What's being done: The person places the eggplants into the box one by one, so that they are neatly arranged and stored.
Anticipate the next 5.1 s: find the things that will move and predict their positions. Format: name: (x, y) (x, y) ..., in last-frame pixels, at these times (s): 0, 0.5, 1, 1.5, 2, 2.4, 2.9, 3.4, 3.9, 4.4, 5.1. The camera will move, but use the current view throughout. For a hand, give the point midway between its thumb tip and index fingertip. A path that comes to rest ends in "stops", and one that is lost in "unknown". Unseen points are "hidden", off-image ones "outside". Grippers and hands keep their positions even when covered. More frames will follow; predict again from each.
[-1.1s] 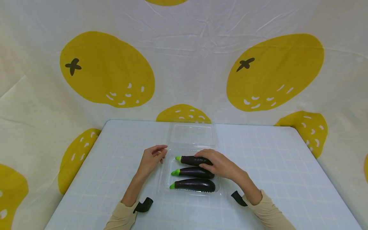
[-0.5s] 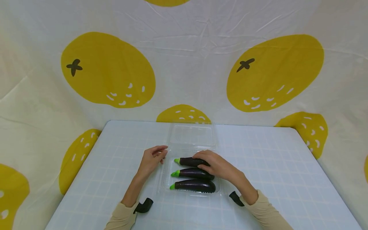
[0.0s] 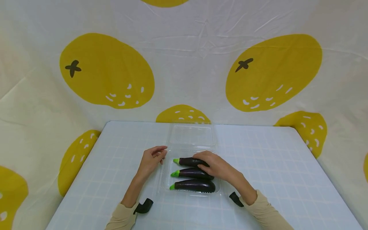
clear plastic clamshell box: (191, 160) (191, 160) (191, 160) (191, 160) (191, 160) (191, 160) (192, 159) (192, 156) stops
left hand: (165, 151) (166, 151) (165, 151) (162, 145) (164, 140) stops
right hand: (195, 163) (198, 162) (206, 156) (216, 144) (216, 140) (215, 140) (216, 140) (218, 138) (219, 137) (220, 136) (221, 142)

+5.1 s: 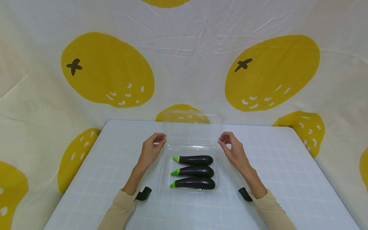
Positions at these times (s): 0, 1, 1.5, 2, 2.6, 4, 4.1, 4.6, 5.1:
clear plastic clamshell box: (191, 153) (192, 165) stops
left hand: (164, 139) (160, 143) (162, 150) (161, 157) (160, 172) (159, 190) stops
right hand: (220, 141) (224, 153) (224, 158) (223, 164) (223, 171) (224, 196) stops

